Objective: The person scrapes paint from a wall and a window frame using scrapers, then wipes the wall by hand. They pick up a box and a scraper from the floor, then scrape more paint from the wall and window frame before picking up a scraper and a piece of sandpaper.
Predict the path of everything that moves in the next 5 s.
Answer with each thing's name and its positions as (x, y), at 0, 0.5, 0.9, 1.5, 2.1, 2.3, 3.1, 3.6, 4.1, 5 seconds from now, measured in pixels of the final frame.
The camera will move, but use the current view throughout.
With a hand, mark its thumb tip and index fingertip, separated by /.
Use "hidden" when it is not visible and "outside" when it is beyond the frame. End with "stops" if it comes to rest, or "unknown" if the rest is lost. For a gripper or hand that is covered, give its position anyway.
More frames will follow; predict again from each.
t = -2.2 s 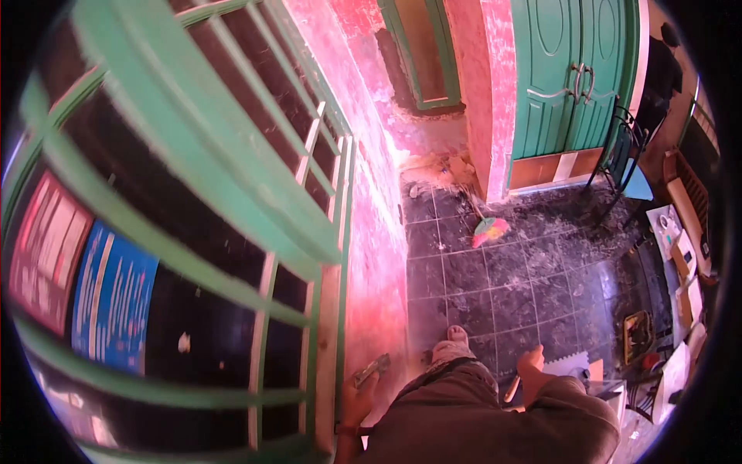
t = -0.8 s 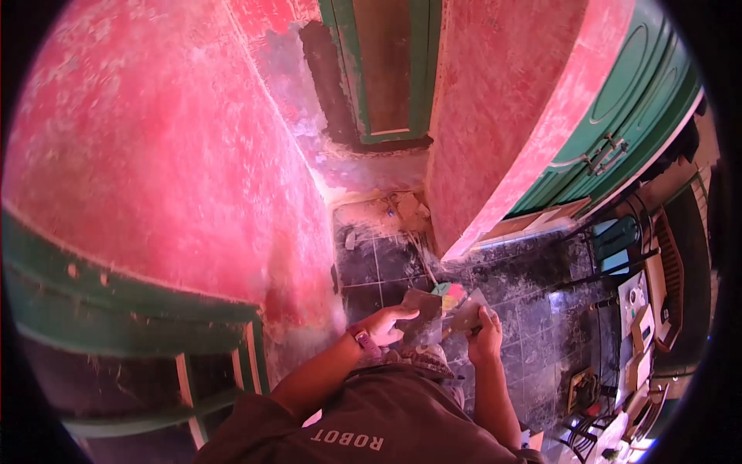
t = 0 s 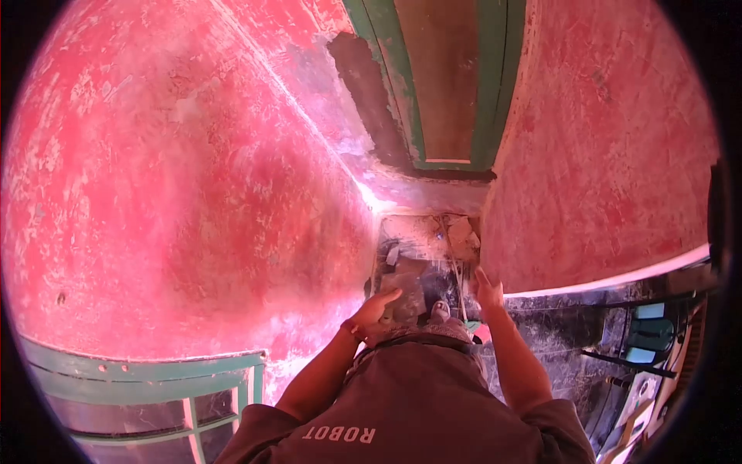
wooden-handled paint scraper: (478, 288) (485, 301) (456, 262) (453, 219) (465, 253) (473, 239) (486, 208) (494, 205) (489, 197) outside
grey piece of sandpaper: (401, 297) (374, 259) (391, 244) (396, 239) (334, 150) (317, 113) outside outside outside outside
left hand: (400, 291)/(410, 293) (370, 256)/(375, 257) (385, 242)/(393, 246) (390, 233)/(405, 239) (334, 155)/(337, 145) (311, 114)/(318, 107) outside outside outside outside
right hand: (475, 270)/(471, 276) (493, 289)/(491, 294) (457, 250)/(453, 257) (442, 215)/(436, 213) (463, 245)/(461, 250) (471, 231)/(468, 237) (479, 214)/(479, 216) (474, 197)/(475, 199) (472, 195)/(474, 195) outside

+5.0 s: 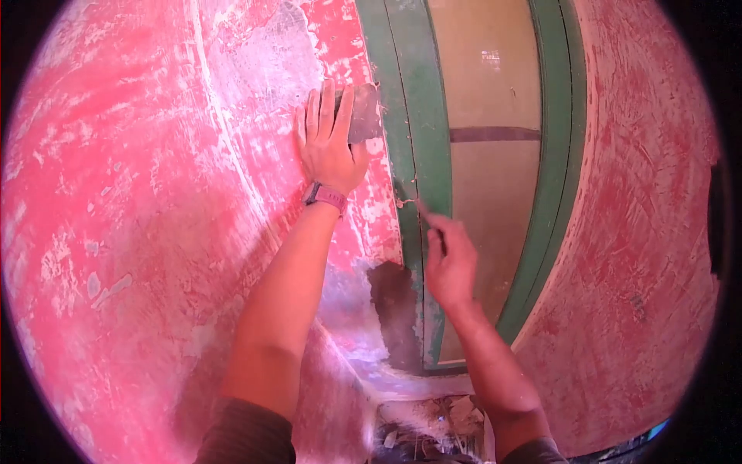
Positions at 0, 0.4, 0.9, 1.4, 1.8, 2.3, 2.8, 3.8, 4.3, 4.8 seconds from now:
wooden-handled paint scraper: (422, 211) (477, 351) (540, 414) (560, 409) hidden (636, 434) (635, 430) (526, 384) (377, 410) hidden
grey piece of sandpaper: (357, 114) (321, 134) (313, 130) (302, 138) (595, 180) (640, 362) (607, 365) (459, 405) (401, 439) hidden
left hand: (352, 134)/(350, 88) (341, 145)/(319, 111) (327, 148)/(300, 113) (312, 143)/(292, 118) (594, 203)/(590, 159) (635, 371)/(652, 352) (606, 378)/(617, 349) (451, 393)/(470, 391) (396, 441)/(406, 434) unknown
right hand: (435, 237)/(433, 223) (479, 368)/(481, 361) (531, 425)/(532, 425) (543, 421)/(554, 416) unknown

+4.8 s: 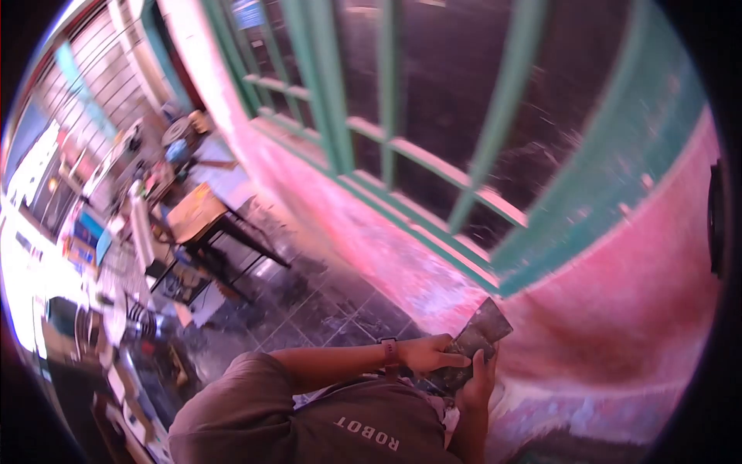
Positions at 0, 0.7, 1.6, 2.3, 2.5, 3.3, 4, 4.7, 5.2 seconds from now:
wooden-handled paint scraper: (489, 324) (271, 270) (143, 214) (141, 216) (144, 220) (150, 224) (148, 233) (151, 235) (169, 236)
grey piece of sandpaper: (461, 357) (311, 281) (295, 217) (299, 355) (301, 363) (241, 306) (199, 256) (198, 254) (197, 269)
black chair with cardboard-covered seat: (199, 216) (199, 216) (199, 216) (199, 216) (199, 216) (199, 216) (199, 216) (202, 228) (212, 241)
left hand: (464, 366)/(450, 372) (282, 293)/(291, 303) (151, 211)/(152, 215) (147, 213)/(148, 219) (150, 216)/(152, 219) (154, 229)/(152, 224) (152, 233)/(152, 230) (156, 225)/(158, 226) (162, 231)/(165, 234)
right hand: (478, 354)/(487, 335) (316, 267)/(311, 269) (300, 204)/(299, 208) (299, 338)/(309, 349) (297, 347)/(306, 354) (299, 328)/(304, 329) (203, 251)/(201, 253) (196, 250)/(201, 252) (198, 265)/(210, 271)

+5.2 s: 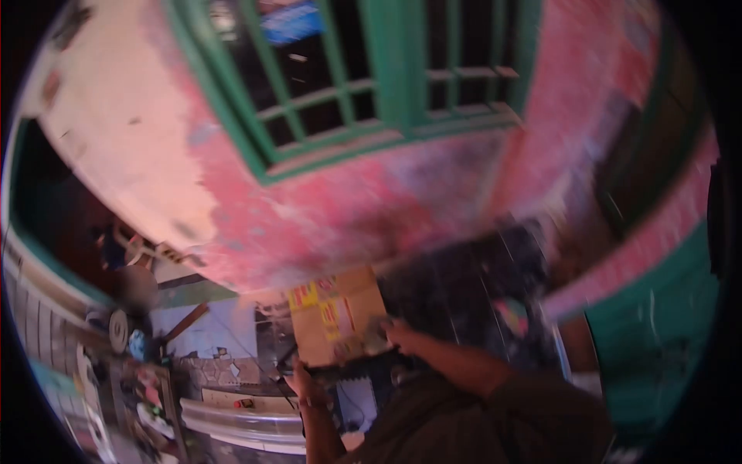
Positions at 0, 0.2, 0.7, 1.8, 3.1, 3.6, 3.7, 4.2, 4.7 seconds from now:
wooden-handled paint scraper: (306, 354) (320, 337) (456, 296) (372, 349) (296, 275) (299, 297) (307, 307) (324, 314) (317, 319)
grey piece of sandpaper: (376, 334) (416, 322) (528, 325) (560, 339) (305, 267) (310, 297) (316, 308) (330, 309) (322, 315)
black chair with cardboard-covered seat: (336, 317) (375, 303) (503, 290) (529, 297) hidden hidden hidden hidden hidden
left hand: (296, 357)/(300, 358) (336, 339)/(332, 330) (475, 301)/(469, 294) (390, 345)/(386, 349) (294, 292)/(296, 291) (300, 348)/(302, 354) (298, 348)/(299, 354) (308, 376)/(307, 378) (326, 345)/(326, 347)
right hand: (379, 323)/(386, 320) (420, 311)/(422, 318) (538, 319)/(531, 324) (571, 330)/(562, 341) (299, 253)/(300, 263) (307, 286)/(311, 292) (312, 297)/(316, 304) (328, 302)/(329, 311) (321, 307)/(322, 315)

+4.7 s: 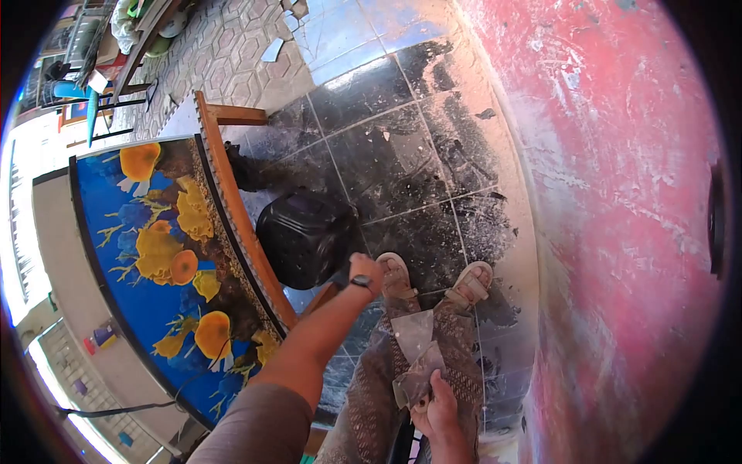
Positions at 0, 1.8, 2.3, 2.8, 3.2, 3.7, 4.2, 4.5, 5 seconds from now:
wooden-handled paint scraper: (414, 340) hidden hidden hidden outside outside hidden hidden hidden
grey piece of sandpaper: (419, 377) hidden hidden hidden hidden outside hidden outside (505, 456)

